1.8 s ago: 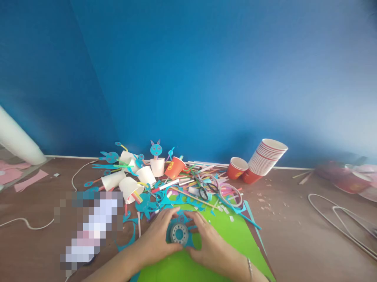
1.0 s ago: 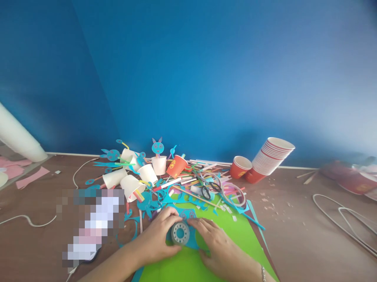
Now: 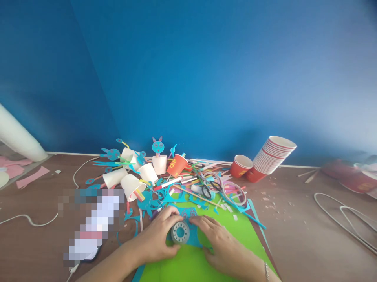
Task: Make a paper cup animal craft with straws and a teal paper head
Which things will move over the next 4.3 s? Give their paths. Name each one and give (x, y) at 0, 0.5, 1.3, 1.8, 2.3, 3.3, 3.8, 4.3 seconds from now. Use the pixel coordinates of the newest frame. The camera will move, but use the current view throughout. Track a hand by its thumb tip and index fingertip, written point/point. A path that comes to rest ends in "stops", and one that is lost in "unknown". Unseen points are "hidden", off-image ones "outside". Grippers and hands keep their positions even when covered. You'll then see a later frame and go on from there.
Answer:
white marker with red end: (171, 183) (171, 183) (172, 184) (189, 192) (211, 201) (203, 211) (200, 218) (198, 233)
right hand: (214, 251)/(189, 222) (185, 204)/(178, 206) (170, 193)/(169, 193) (187, 196)/(177, 179) (197, 202)/(199, 201) (190, 206)/(194, 213) (189, 214)/(195, 221) (187, 232)/(191, 236)

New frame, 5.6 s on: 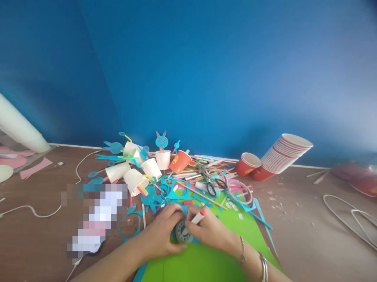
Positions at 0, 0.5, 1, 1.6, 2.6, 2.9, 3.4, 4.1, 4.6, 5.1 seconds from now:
tape roll with perforated white core: (183, 231) (179, 232) (174, 231) (179, 230) (193, 234) stops
white marker with red end: (197, 219) (183, 217) (179, 232) (194, 247) (216, 214) (216, 214) (216, 215) (222, 236) (213, 249) (214, 245)
left hand: (181, 249)/(188, 226) (182, 249)/(189, 223) (181, 242)/(180, 229) (181, 247)/(186, 223) (194, 257)/(196, 225) (194, 255)/(195, 225) (195, 255)/(196, 225) (194, 252)/(195, 226) stops
right hand: (189, 225)/(192, 227) (185, 226)/(186, 232) (178, 233)/(180, 226) (191, 242)/(185, 239) (214, 208)/(208, 209) (214, 208)/(208, 209) (215, 207)/(208, 210) (211, 227)/(214, 238) (205, 238)/(203, 243) (204, 236)/(204, 243)

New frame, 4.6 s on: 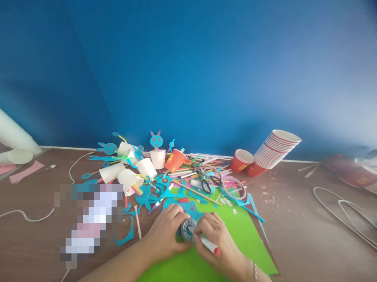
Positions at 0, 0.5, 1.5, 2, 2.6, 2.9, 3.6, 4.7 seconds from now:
tape roll with perforated white core: (188, 230) (188, 230) (178, 232) (183, 230) (181, 217) (168, 202) stops
white marker with red end: (208, 244) (209, 240) (180, 228) (201, 249) (216, 211) (218, 213) (220, 211) (206, 228)
left hand: (188, 244)/(191, 224) (189, 246)/(191, 223) (187, 246)/(184, 226) (189, 249)/(190, 221) (183, 227)/(183, 208) (167, 208)/(167, 191) (181, 232)/(183, 236) (179, 231)/(180, 235)
right hand: (200, 234)/(198, 238) (198, 232)/(199, 239) (183, 228)/(183, 225) (193, 243)/(189, 242) (210, 204)/(203, 205) (208, 206)/(202, 206) (208, 204)/(202, 201) (192, 223)/(198, 229)

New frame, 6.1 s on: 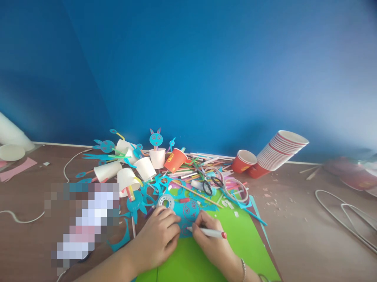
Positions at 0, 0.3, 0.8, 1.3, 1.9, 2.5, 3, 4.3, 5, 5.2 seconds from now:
white marker with red end: (208, 232) (209, 232) (208, 234) (209, 232) (208, 232) (208, 233) (207, 232) (207, 232) (218, 221) (221, 222)
right hand: (194, 226)/(200, 232) (194, 227)/(200, 232) (193, 229)/(200, 235) (195, 227)/(201, 232) (194, 227)/(199, 233) (194, 228)/(199, 234) (192, 227)/(198, 234) (191, 227)/(198, 234) (203, 210)/(207, 222) (203, 213)/(211, 224)

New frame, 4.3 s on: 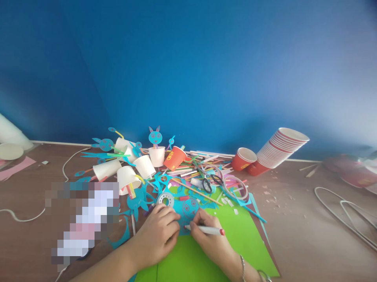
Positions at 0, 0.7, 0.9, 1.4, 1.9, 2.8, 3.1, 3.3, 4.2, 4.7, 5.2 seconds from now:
white marker with red end: (206, 230) (217, 218) (220, 220) (209, 233) (209, 233) (218, 229) stops
right hand: (191, 224)/(197, 231) (202, 208)/(207, 219) (203, 211)/(211, 221) (191, 228)/(201, 234) (191, 227)/(201, 234) (202, 219)/(210, 227) (201, 221)/(209, 229) (202, 222)/(211, 229) (202, 220)/(212, 228) (205, 221)/(213, 228) (205, 222)/(212, 230)

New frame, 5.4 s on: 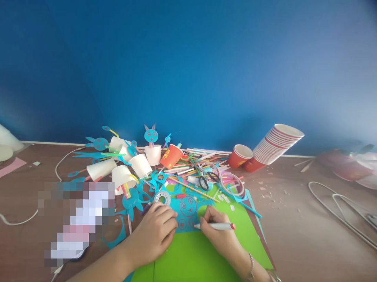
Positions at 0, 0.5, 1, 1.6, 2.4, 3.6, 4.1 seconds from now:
white marker with red end: (215, 226) (216, 226) (216, 225) (215, 226) (214, 224) (221, 211) (217, 212)
left hand: (175, 226)/(177, 233) (175, 226)/(177, 233) (175, 226)/(177, 233) (175, 226)/(176, 233) (175, 226)/(177, 232) (173, 222)/(178, 228) (166, 217)/(177, 222)
right hand: (201, 219)/(208, 226) (201, 218)/(209, 224) (201, 218)/(209, 225) (201, 218)/(208, 225) (199, 217)/(207, 225) (208, 201)/(213, 210) (204, 205)/(209, 212)

